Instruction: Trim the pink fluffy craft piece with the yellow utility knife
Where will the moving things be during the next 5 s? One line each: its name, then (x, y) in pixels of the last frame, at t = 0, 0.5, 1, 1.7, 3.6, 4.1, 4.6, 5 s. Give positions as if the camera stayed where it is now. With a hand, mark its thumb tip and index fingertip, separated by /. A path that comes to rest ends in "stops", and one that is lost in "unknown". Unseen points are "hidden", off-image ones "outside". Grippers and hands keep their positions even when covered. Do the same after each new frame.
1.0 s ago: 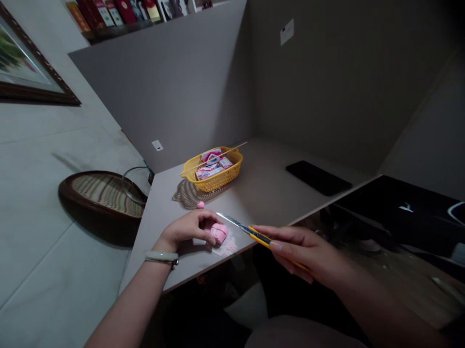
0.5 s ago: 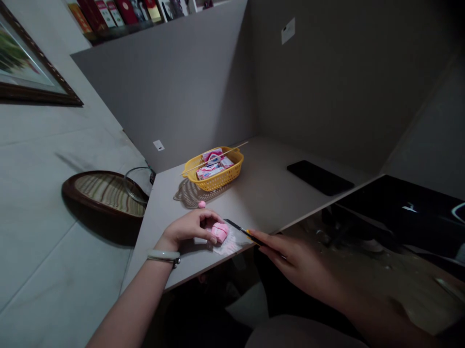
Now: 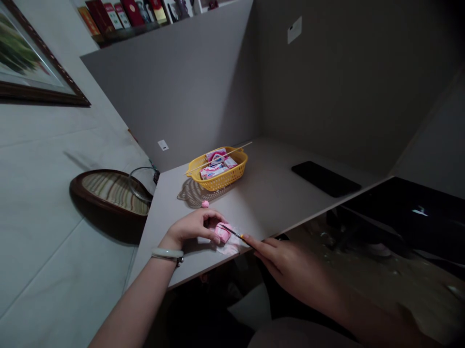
yellow utility knife: (247, 242) (239, 239) (235, 241) (244, 246) (236, 239) (245, 245) (251, 249) (250, 249)
right hand: (262, 254)/(243, 238) (258, 254)/(237, 239) (256, 254)/(234, 239) (267, 259)/(239, 241) (261, 255)/(237, 239) (269, 260)/(241, 243) (276, 263)/(245, 245) (274, 264)/(243, 244)

